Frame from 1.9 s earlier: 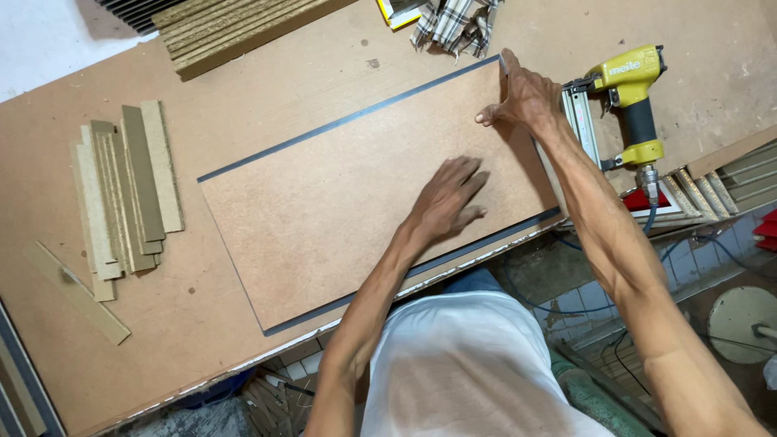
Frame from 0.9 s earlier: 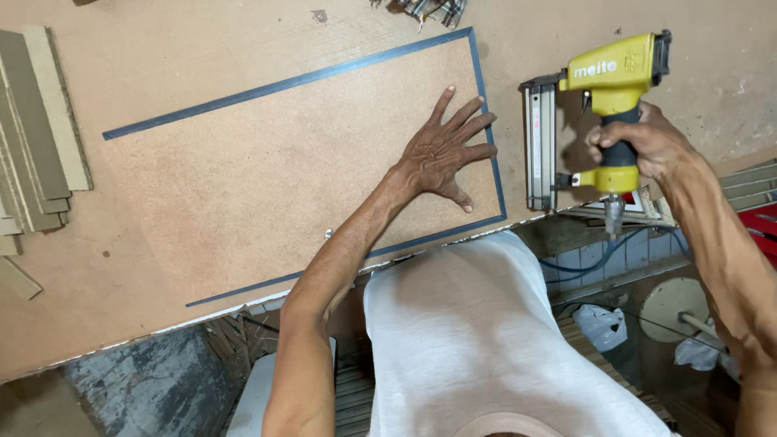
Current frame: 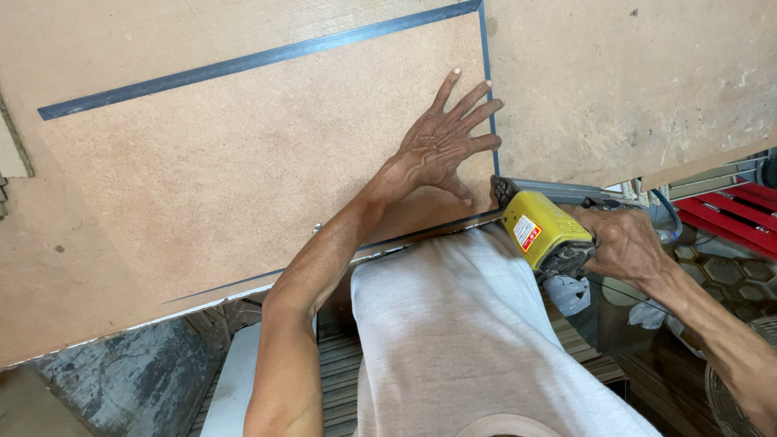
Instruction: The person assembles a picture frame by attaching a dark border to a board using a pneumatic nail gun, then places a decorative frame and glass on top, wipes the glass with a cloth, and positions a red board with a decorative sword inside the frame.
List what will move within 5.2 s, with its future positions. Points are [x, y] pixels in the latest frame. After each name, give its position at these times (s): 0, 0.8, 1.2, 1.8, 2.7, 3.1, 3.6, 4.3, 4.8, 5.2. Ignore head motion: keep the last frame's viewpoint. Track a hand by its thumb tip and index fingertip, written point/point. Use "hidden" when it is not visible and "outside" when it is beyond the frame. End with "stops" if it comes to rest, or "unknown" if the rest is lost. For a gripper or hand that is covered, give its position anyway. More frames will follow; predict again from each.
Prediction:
yellow pneumatic nail gun: [552, 225] [573, 148] [572, 132] [573, 129] [576, 78] [543, 62] [543, 60] [412, 81] [360, 106] [171, 111]
left hand: [464, 211]/[494, 145] [495, 68]/[492, 60] [496, 69]/[499, 64] [501, 65]/[505, 58] [283, 72]/[249, 34] [185, 106]/[157, 83] [195, 113]/[165, 90] [217, 124]/[166, 95] [211, 128]/[158, 92] [221, 114]/[172, 79]
right hand: [574, 252]/[560, 208] [586, 179]/[590, 133] [588, 173]/[589, 117] [595, 165]/[596, 116] [571, 107]/[569, 88] [546, 83]/[546, 58] [540, 98]/[544, 78] [434, 125]/[434, 102] [392, 147]/[394, 126] [260, 131]/[260, 107]

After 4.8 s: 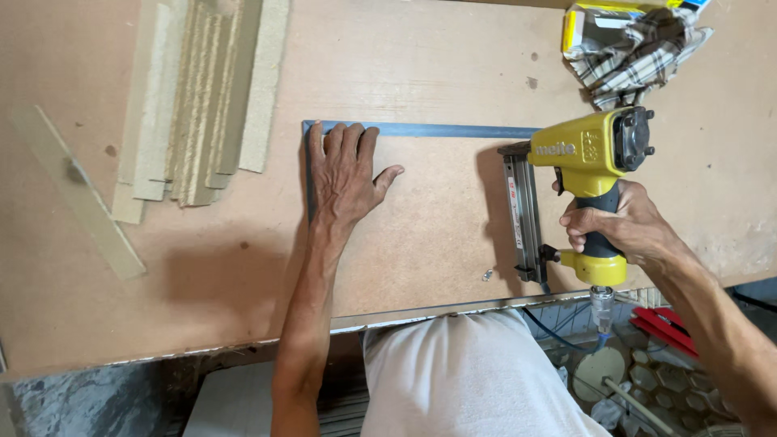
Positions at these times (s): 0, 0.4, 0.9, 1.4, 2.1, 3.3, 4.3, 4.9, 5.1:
yellow pneumatic nail gun: [586, 188] [487, 157] [481, 151] [475, 146] [419, 159] [442, 221] [459, 260] [464, 285] [469, 296]
left hand: [397, 172]/[369, 134] [396, 162]/[375, 127] [402, 163]/[379, 127] [365, 153]/[321, 102] [344, 194]/[329, 176] [354, 257]/[337, 239] [354, 258]/[332, 241] [357, 267]/[352, 262] [362, 266]/[355, 264]
right hand: [568, 220]/[565, 205] [480, 187]/[473, 168] [476, 185]/[473, 168] [478, 179]/[476, 174] [434, 193]/[421, 175] [456, 253]/[451, 237] [479, 296]/[478, 287] [474, 313]/[471, 303] [472, 325]/[474, 314]

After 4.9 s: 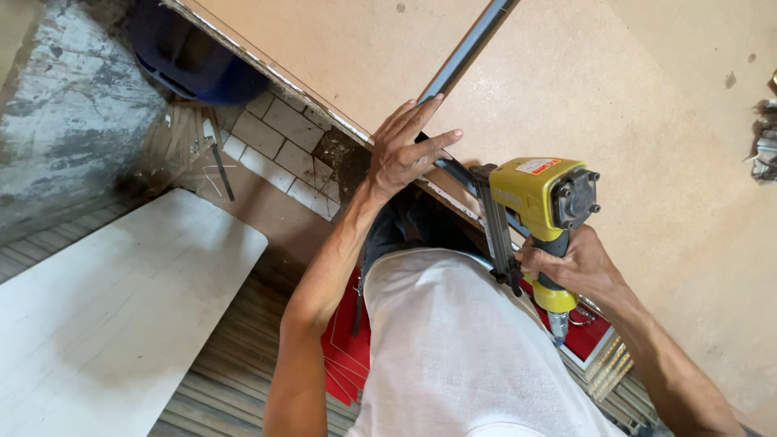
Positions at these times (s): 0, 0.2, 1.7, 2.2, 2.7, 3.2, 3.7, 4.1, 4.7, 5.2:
sword display frame with brown backing board: [595, 164] [595, 164] [595, 164] [595, 164] [595, 164] [595, 164] [595, 164] [594, 164] [755, 237] [687, 320]
yellow pneumatic nail gun: [543, 225] [534, 231] [589, 332] [640, 372] [644, 374] [656, 376] [736, 345] outside stops
left hand: [447, 154]/[460, 135] [453, 156]/[465, 137] [503, 226]/[520, 222] [557, 277]/[580, 270] [558, 279]/[580, 277] [559, 278]/[578, 277] [528, 186]/[537, 153] [475, 53]/[431, 7] outside [651, 85]/[685, 121]
right hand: [528, 258]/[527, 251] [519, 267]/[523, 262] [546, 360]/[552, 346] [588, 387]/[594, 376] [589, 387]/[594, 376] [596, 389]/[604, 369] [696, 340]/[690, 322] [633, 246]/[677, 247] [771, 398]/[757, 384] [616, 430]/[611, 421]

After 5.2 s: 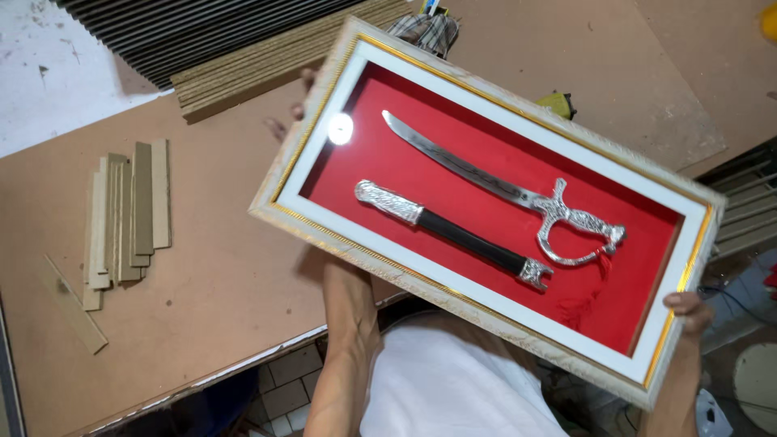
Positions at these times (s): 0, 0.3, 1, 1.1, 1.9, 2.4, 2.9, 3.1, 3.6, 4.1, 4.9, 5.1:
sword display frame with brown backing board: [488, 209] [581, 180] outside outside outside hidden hidden hidden hidden [445, 65] stops
empty ornate picture frame with glass: hidden hidden hidden hidden hidden outside outside outside [55, 209] [356, 246] [307, 155] [344, 209]
left hand: [294, 174]/[342, 150] [397, 97]/[450, 75] [414, 174]/[442, 162] [391, 216]/[414, 201] [302, 278]/[307, 268] outside outside outside outside [213, 334]/[215, 302] [123, 203]/[135, 210] [183, 235]/[191, 247]
right hand: [680, 281]/[672, 278] [701, 305]/[696, 299] [643, 55]/[637, 42] [630, 47]/[622, 40] [546, 76]/[542, 67] [87, 217]/[83, 218] outside outside [243, 145]/[228, 115] [437, 262]/[438, 241] [442, 79]/[449, 95] [460, 142]/[464, 148]

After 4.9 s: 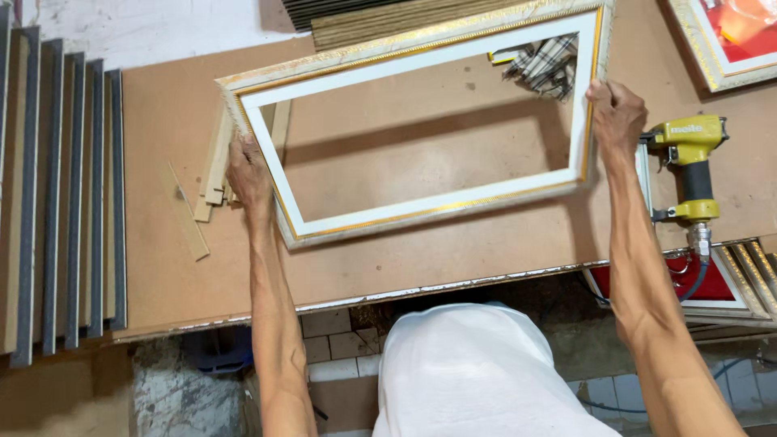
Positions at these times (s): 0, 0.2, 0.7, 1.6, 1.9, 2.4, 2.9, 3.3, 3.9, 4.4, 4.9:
empty ornate picture frame with glass: [425, 127] [440, 190] [445, 122] [446, 214] [440, 209] [432, 204] stops
plaid cloth: [544, 64] [544, 64] [544, 64] [544, 64] [544, 64] [580, 61] [521, 191] [486, 200] [477, 202] [508, 233] [495, 244]
left hand: [249, 135]/[253, 144] [286, 178]/[287, 191] [234, 158]/[237, 158] [269, 302]/[273, 278] [282, 296]/[290, 281] [277, 289]/[282, 283] [283, 212]/[283, 204] [301, 212]/[298, 197] [302, 218]/[301, 202] [298, 217]/[296, 204] [294, 221]/[291, 210]
right hand: [592, 78]/[589, 96] [581, 148]/[582, 155] [656, 106]/[655, 103] [639, 237]/[627, 222] [599, 160]/[609, 135] [619, 31]/[616, 20] [543, 172]/[546, 162] [474, 213]/[484, 172] [455, 218]/[483, 165] [491, 232]/[544, 230] [494, 240]/[542, 234]

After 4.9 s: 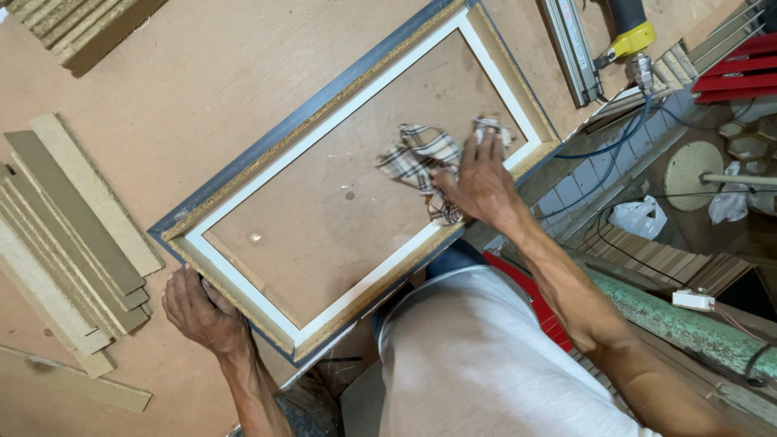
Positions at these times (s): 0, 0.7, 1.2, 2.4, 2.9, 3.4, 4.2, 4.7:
plaid cloth: [437, 164] [416, 136] [317, 250] [408, 204] [338, 177] [322, 229] [302, 262] [294, 249]
left hand: [208, 279]/[192, 267] [213, 277]/[195, 264] [208, 271]/[189, 252] [207, 259]/[184, 242] [206, 262]/[186, 244] [207, 262]/[185, 243] [214, 256]/[190, 238] [214, 257]/[193, 238]
right hand: [437, 166]/[479, 129] [418, 161]/[407, 87] [343, 249]/[288, 237] [445, 198]/[396, 220] [347, 188]/[301, 143] [340, 238]/[293, 222] [327, 253]/[283, 244] [317, 251]/[271, 228]

